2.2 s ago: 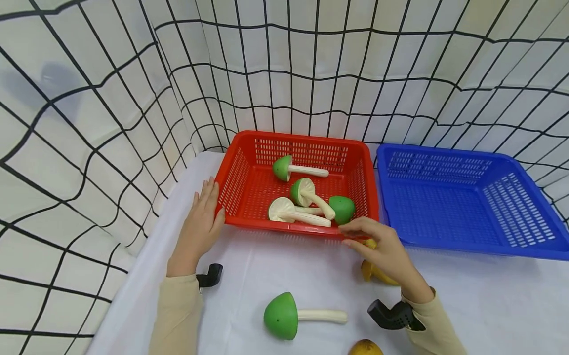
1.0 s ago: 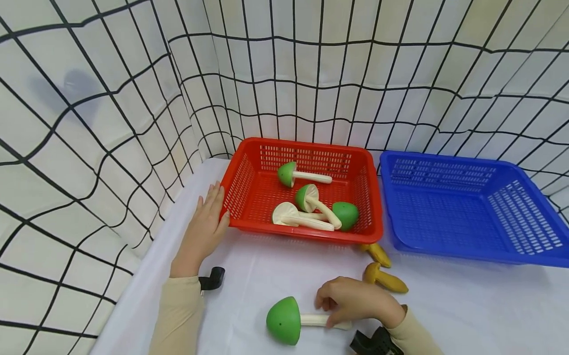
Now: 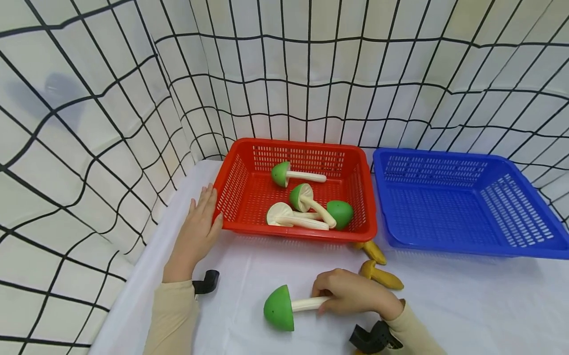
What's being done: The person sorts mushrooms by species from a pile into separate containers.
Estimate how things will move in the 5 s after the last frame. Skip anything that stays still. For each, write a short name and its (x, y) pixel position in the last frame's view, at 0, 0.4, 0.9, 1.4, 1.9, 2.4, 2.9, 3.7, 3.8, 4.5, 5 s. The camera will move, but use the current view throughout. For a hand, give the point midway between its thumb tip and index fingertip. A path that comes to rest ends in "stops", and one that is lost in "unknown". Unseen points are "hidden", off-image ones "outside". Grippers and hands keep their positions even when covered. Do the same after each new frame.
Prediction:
green-capped toy mushroom with white stem: (294, 307) (305, 283) (307, 269) (309, 261) (312, 254) (312, 253) (321, 242) (317, 199) (315, 198) (298, 203) (302, 201)
right hand: (306, 307) (313, 287) (317, 276) (317, 269) (319, 263) (320, 259) (324, 248) (327, 207) (324, 205) (307, 208) (310, 202)

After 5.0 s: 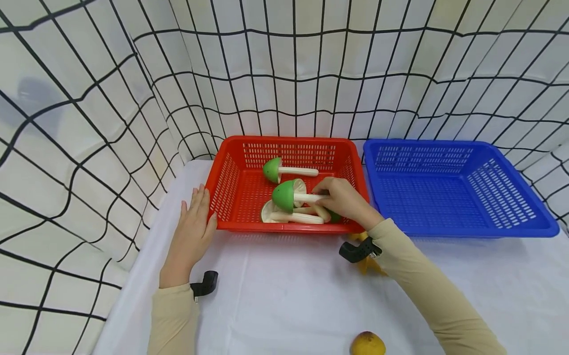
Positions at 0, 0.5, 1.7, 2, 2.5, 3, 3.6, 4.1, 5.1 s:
yellow-brown toy mushroom: (368, 346) (368, 346) (368, 346) (368, 346) (365, 346) (367, 345) (366, 342) (362, 335) (352, 297)
right hand: (304, 198) (314, 202) (342, 329) (342, 337) (346, 342) (345, 345) (345, 342) (343, 329) (338, 285)

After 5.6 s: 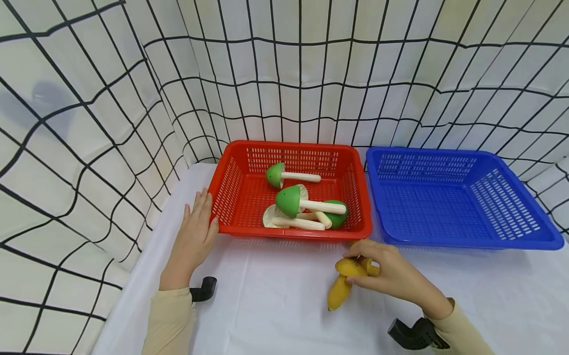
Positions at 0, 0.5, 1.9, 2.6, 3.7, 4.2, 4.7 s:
yellow-brown toy mushroom: (344, 282) (341, 268) (383, 235) (414, 212) (410, 216) (410, 217) (403, 219)
right hand: (335, 270) (332, 256) (378, 226) (408, 204) (402, 206) stops

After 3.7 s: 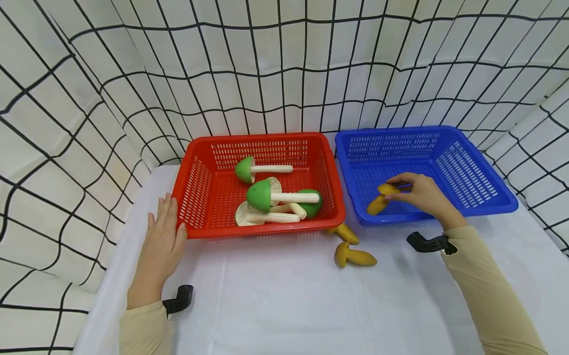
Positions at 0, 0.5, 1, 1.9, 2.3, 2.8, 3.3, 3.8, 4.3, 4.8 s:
right hand: (374, 190) (374, 192) (376, 191) (383, 203) (386, 219) (377, 244) (365, 250) (356, 254) (349, 256) (347, 255)

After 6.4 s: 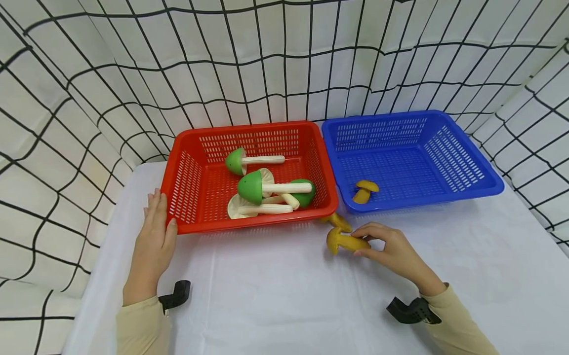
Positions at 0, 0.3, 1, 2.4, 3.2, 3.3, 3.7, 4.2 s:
yellow-brown toy mushroom: (347, 243) (350, 238) (358, 217) (365, 195) (366, 185) stops
right hand: (341, 244) (346, 241) (357, 223) (363, 200) (362, 191) stops

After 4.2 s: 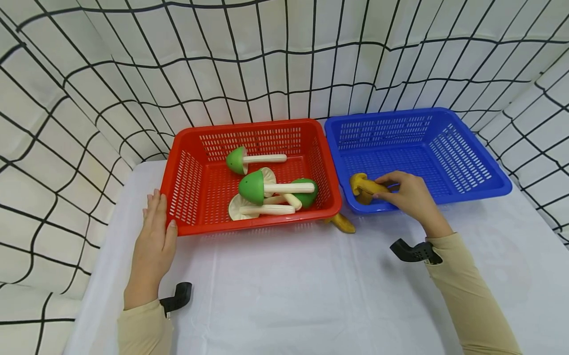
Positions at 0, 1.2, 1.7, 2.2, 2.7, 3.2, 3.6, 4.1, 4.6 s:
yellow-brown toy mushroom: (367, 185) (369, 199) stops
yellow-brown toy mushroom: (340, 222) (340, 222) (340, 222) (340, 222) (340, 222) (340, 222) (339, 222) (343, 224) (343, 239)
right hand: (363, 189) (371, 189) (371, 202) (374, 220) (350, 228) (339, 228) (334, 227) (341, 229) (347, 243)

